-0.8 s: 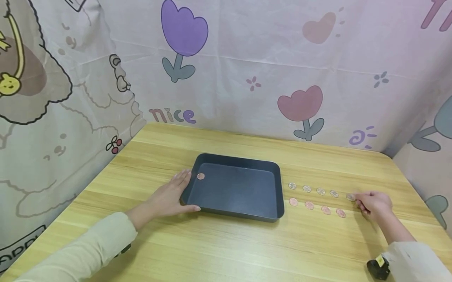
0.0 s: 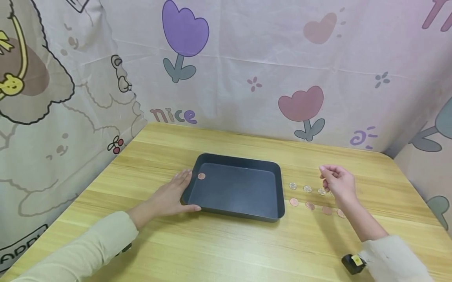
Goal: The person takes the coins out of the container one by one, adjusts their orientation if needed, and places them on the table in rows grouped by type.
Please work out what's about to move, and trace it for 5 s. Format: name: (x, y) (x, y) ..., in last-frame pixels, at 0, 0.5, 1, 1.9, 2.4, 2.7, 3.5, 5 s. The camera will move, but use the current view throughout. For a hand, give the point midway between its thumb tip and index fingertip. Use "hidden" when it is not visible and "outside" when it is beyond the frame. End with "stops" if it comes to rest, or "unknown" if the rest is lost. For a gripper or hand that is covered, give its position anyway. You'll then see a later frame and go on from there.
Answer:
copper coin: (201, 176) (201, 176) (201, 176) (201, 176) (201, 176) (201, 176) (200, 181) (222, 186)
right hand: (318, 169) (285, 166) (252, 170) (209, 173) (198, 173) (195, 176) (194, 182) (220, 186)

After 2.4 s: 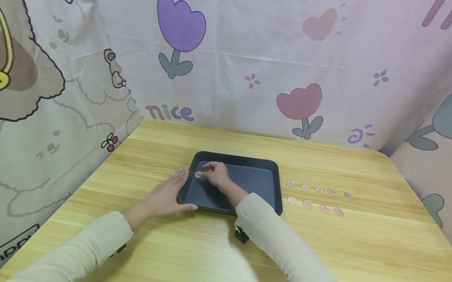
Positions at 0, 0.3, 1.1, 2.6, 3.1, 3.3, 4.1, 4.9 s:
copper coin: (198, 175) (198, 175) (197, 180) (219, 185) (240, 185) (250, 184) (281, 188) (325, 203)
right hand: (195, 172) (192, 175) (191, 181) (217, 185) (239, 186) (249, 186) (281, 190) (323, 206)

